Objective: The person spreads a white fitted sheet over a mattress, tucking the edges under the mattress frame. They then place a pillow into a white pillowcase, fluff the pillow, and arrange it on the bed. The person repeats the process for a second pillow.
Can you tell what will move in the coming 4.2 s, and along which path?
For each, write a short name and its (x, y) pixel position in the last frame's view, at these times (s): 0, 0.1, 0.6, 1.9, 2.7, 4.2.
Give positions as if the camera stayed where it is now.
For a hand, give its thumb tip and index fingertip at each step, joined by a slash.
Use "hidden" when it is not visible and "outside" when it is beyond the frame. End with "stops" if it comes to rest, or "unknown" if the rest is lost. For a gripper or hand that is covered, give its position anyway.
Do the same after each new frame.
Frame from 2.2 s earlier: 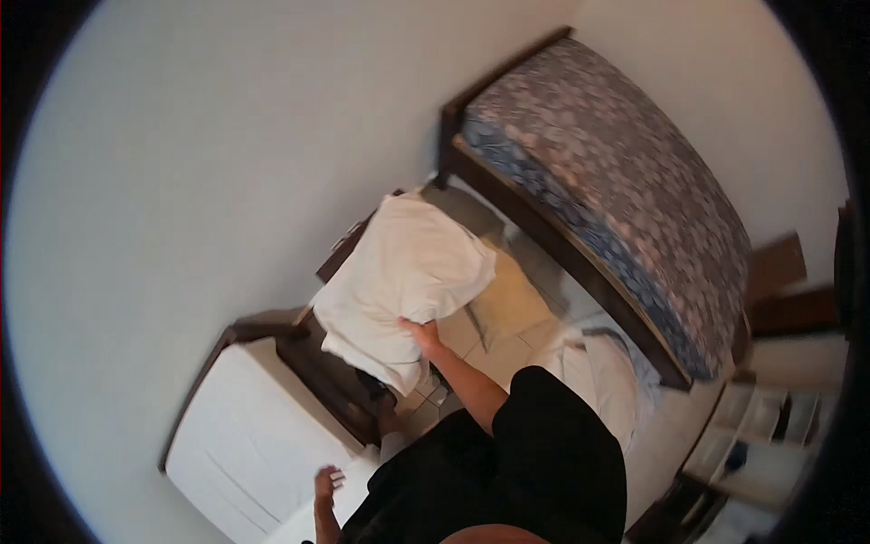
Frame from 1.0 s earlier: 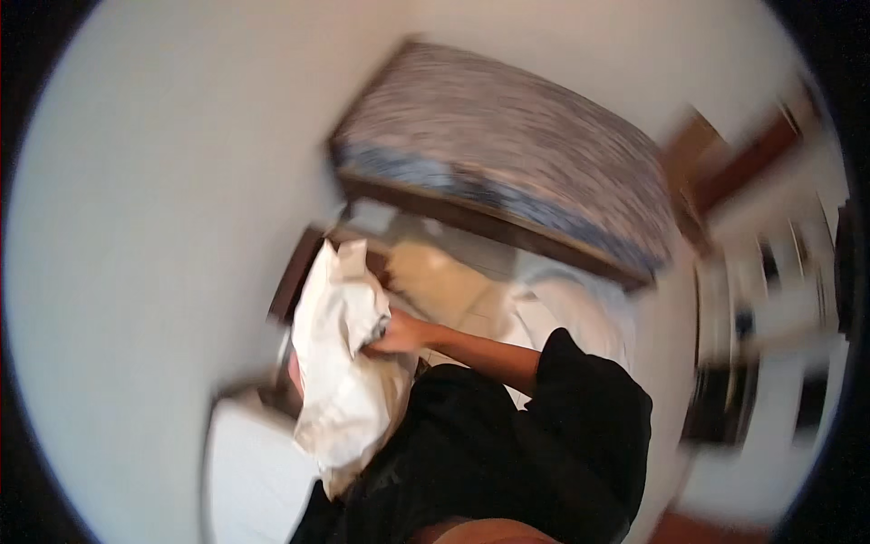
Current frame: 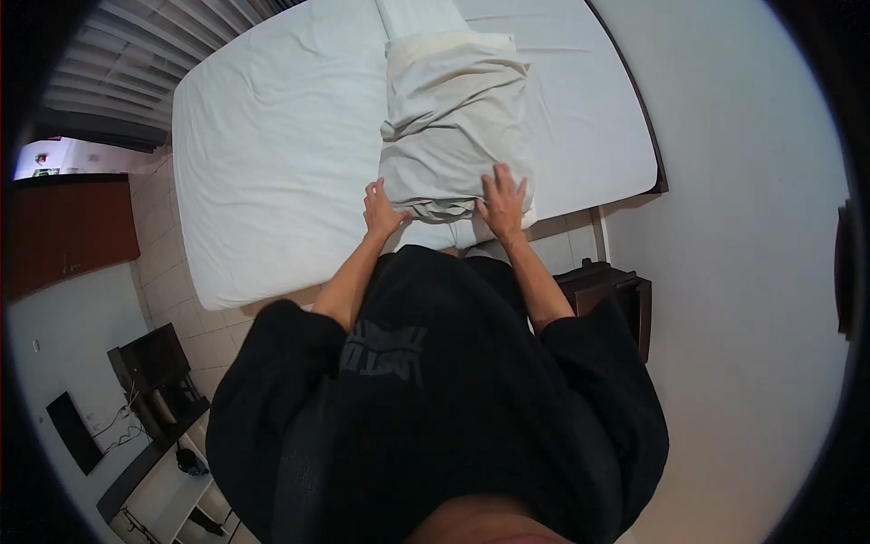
cream pillow: (457, 129) (444, 117) (444, 117) (444, 117) (444, 117) (486, 134)
white pillowcase: (457, 136) (449, 131) (461, 114) hidden (314, 86) (324, 103)
left hand: (406, 206)/(384, 182) (401, 201)/(383, 177) (353, 158)/(356, 151) unknown
right hand: (481, 206)/(488, 176) (487, 201)/(500, 175) (559, 117)/(555, 113) unknown

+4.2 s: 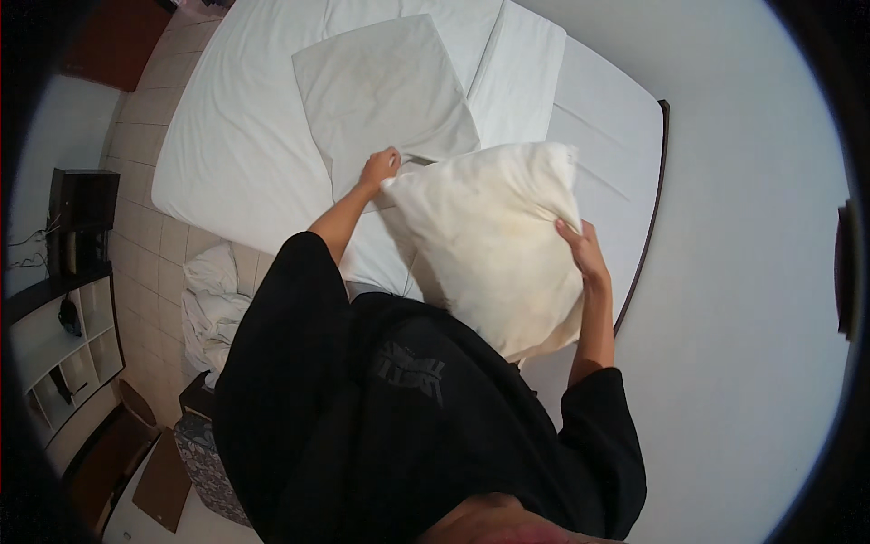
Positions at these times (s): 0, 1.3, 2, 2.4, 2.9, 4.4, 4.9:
cream pillow: (500, 245) (440, 212) (460, 203) (445, 208) (458, 207) (417, 211) (419, 219)
white pillowcase: (383, 98) (368, 89) (367, 91) (371, 91) (381, 103) (395, 88) (380, 121)
left hand: (399, 161)/(397, 160) (351, 177)/(352, 175) (362, 186)/(356, 181) (345, 176)/(341, 169) (376, 198)/(373, 186) (372, 142)/(368, 136) (381, 205)/(367, 188)
right hand: (558, 221)/(552, 219) (458, 149)/(479, 136) (385, 159)/(384, 155) (470, 162)/(508, 148) (487, 160)/(504, 161) (478, 181)/(465, 183) (462, 199)/(457, 196)

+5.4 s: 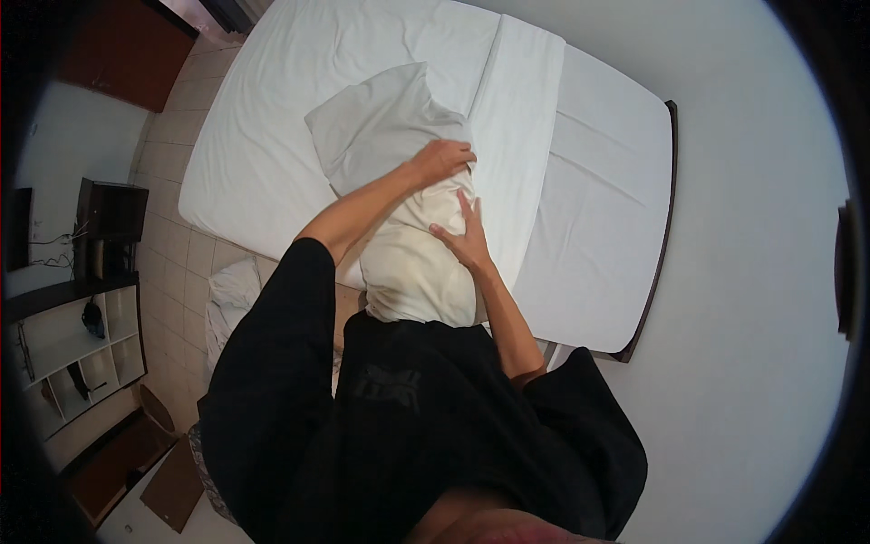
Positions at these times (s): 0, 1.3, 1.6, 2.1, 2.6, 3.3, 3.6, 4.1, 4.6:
cream pillow: (421, 231) (429, 226) (438, 237) (440, 220) (416, 240) (406, 251) (403, 244) (405, 258) (421, 256)
white pillowcase: (383, 129) (402, 139) (418, 159) (428, 142) (406, 160) (398, 156) (387, 155) (396, 156) (390, 145)
left hand: (465, 167)/(471, 161) (361, 213)/(355, 209) (369, 228)/(368, 223) (380, 208)/(376, 202) (349, 243)/(345, 238) (362, 207)/(357, 198) (361, 208)/(357, 200) (360, 213)/(362, 201) (444, 188)/(447, 179)
right hand: (437, 223)/(452, 199) (502, 181)/(503, 174) (505, 227)/(506, 221) (496, 201)/(499, 202) (489, 216)/(490, 217) (388, 214)/(402, 212) (402, 205)/(418, 212) (397, 232)/(401, 223) (455, 220)/(454, 219)

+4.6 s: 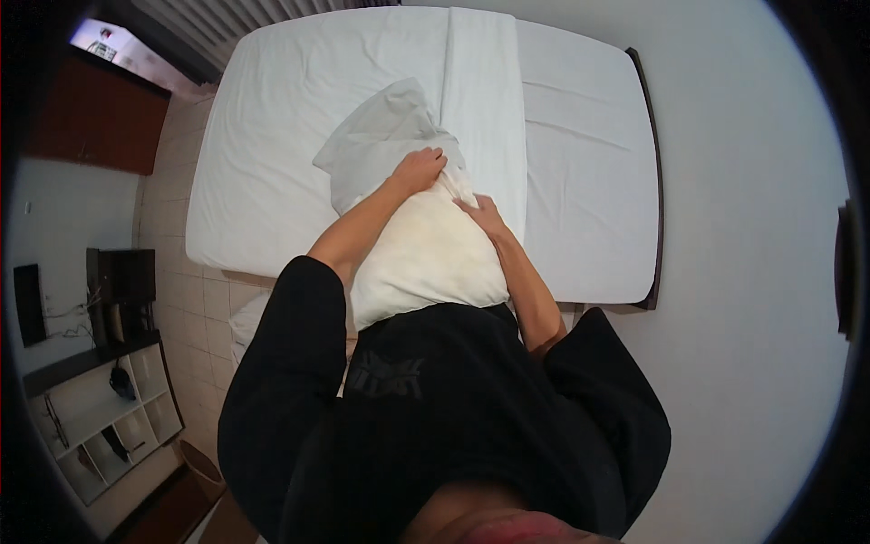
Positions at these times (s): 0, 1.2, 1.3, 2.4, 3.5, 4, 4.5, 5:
cream pillow: (428, 238) (457, 144) (456, 140) (418, 194) (408, 234) (403, 231) (401, 197) (443, 165)
white pillowcase: (381, 143) (368, 77) (357, 76) (354, 185) (325, 195) (321, 196) (372, 148) (436, 115)
left hand: (439, 173)/(440, 164) (405, 64)/(397, 58) (400, 64)/(392, 59) (422, 224)/(415, 225) (372, 191)/(357, 179) (386, 164)/(383, 163) (362, 214)/(348, 193) (383, 202)/(373, 184)
right hand: (454, 198)/(454, 200) (421, 133)/(416, 120) (416, 133)/(410, 121) (404, 200)/(408, 189) (392, 208)/(392, 205) (388, 217)/(405, 195) (439, 167)/(437, 158) (524, 144)/(521, 137)

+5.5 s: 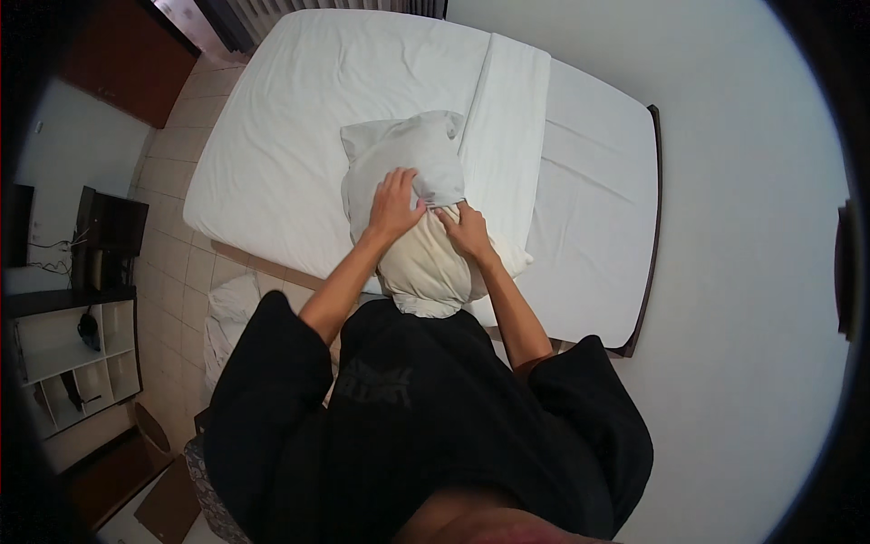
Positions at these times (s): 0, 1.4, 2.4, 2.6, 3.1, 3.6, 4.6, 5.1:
cream pillow: (430, 231) (445, 222) (190, 311) (171, 306) (162, 256) (197, 158) (294, 78) (351, 88)
white pillowcase: (405, 160) (432, 162) hidden hidden (210, 310) (236, 205) (307, 141) (351, 88)
left hand: (425, 199)/(420, 176) (372, 219)/(371, 214) (173, 360)/(179, 342) (156, 359)/(160, 343) (137, 308)/(144, 298) (141, 199)/(154, 189) (170, 86)/(186, 88) (169, 20)/(182, 29)
right hand: (446, 212)/(455, 208) (522, 207)/(519, 198) (242, 205)/(232, 202) (210, 203)/(202, 203) (216, 156)/(213, 157) (265, 62)/(264, 60) outside outside

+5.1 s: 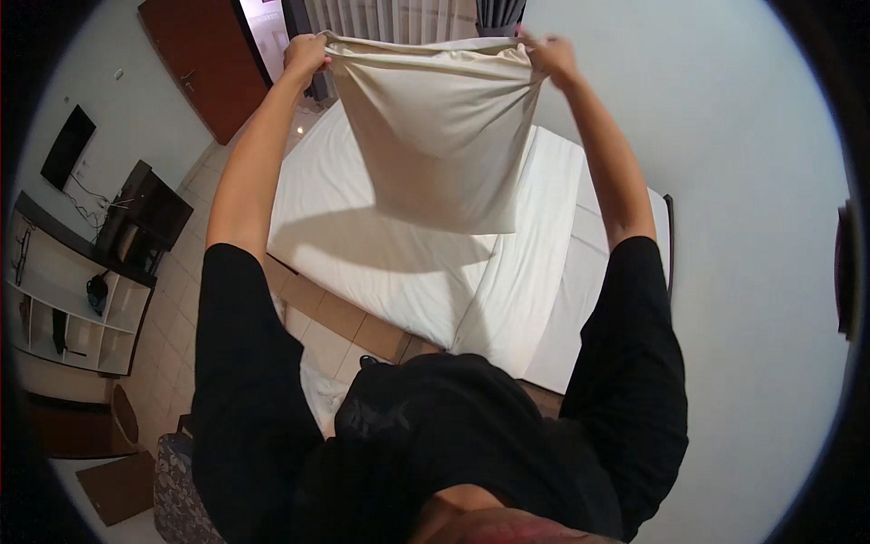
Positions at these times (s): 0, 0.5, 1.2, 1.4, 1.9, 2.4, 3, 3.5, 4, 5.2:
cream pillow: (435, 136) (457, 234) (464, 275) (537, 272) (675, 220) (664, 224) (652, 234) (652, 234) (652, 234) hidden
white pillowcase: (435, 136) (457, 234) (464, 275) (537, 272) (675, 220) (664, 224) (652, 234) (652, 234) (652, 234) hidden
cream pillow: hidden hidden hidden hidden hidden hidden hidden (417, 496) (417, 496) (370, 469)
left hand: (316, 32)/(320, 45) (334, 316)/(336, 313) (423, 289)/(413, 284) (485, 295)/(474, 284) (631, 227)/(612, 221) (550, 341)/(557, 316) (516, 324)/(519, 295) (468, 347)/(489, 342) (465, 379)/(474, 379) (381, 448)/(387, 447)
right hand: (519, 39)/(524, 46) (557, 270)/(560, 266) (499, 290)/(507, 285) (564, 311)/(570, 308) (686, 258)/(695, 275) (642, 251)/(634, 259) (615, 280)/(614, 285) (513, 353)/(517, 358) (388, 426)/(386, 426) (353, 464)/(351, 461)

